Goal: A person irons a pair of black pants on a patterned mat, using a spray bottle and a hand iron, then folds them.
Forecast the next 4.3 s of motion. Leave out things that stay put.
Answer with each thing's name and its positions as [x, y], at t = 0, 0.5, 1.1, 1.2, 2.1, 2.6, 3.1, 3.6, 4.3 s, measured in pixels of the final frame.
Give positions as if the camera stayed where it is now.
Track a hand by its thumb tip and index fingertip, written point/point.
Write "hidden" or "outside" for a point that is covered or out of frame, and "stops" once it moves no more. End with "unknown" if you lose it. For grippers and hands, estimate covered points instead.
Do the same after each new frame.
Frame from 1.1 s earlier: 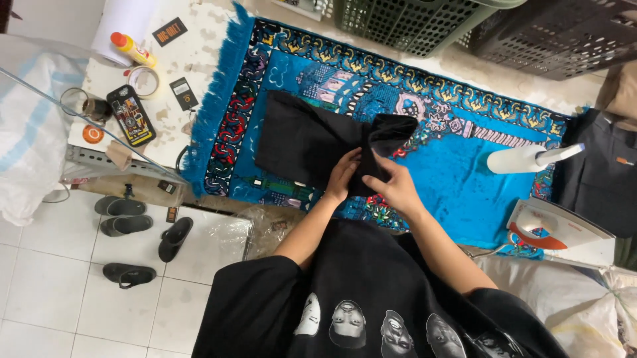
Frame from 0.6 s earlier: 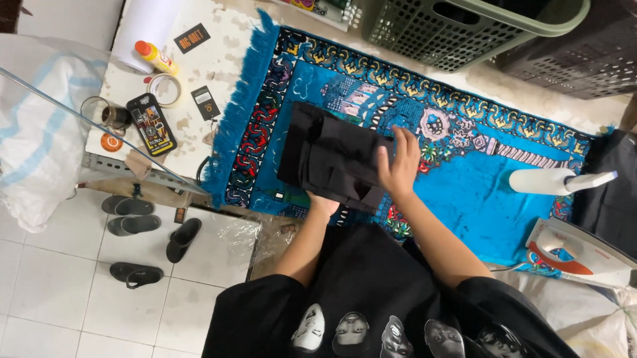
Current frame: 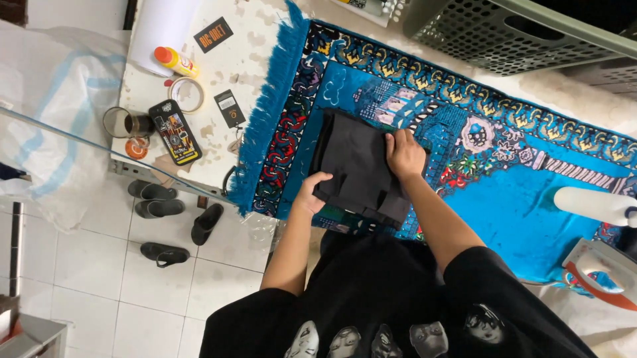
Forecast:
black pants: [362, 169] [367, 165] [368, 172] [367, 171] [377, 174] [381, 163] [372, 167] [372, 167] [381, 177]
left hand: [328, 179]/[333, 167] [334, 150]/[314, 137] [339, 130]/[334, 128] [339, 127]/[335, 128] [369, 124]/[357, 121] [377, 138]/[375, 114] [370, 170]/[363, 142] [360, 155]/[345, 130] [352, 162]/[341, 155]
right hand: [386, 134]/[396, 141] [380, 138]/[382, 122] [359, 145]/[368, 136] [358, 144]/[367, 137] [420, 141]/[426, 153] [410, 164]/[431, 145] [380, 179]/[406, 155] [399, 184]/[419, 165] [378, 227]/[409, 188]

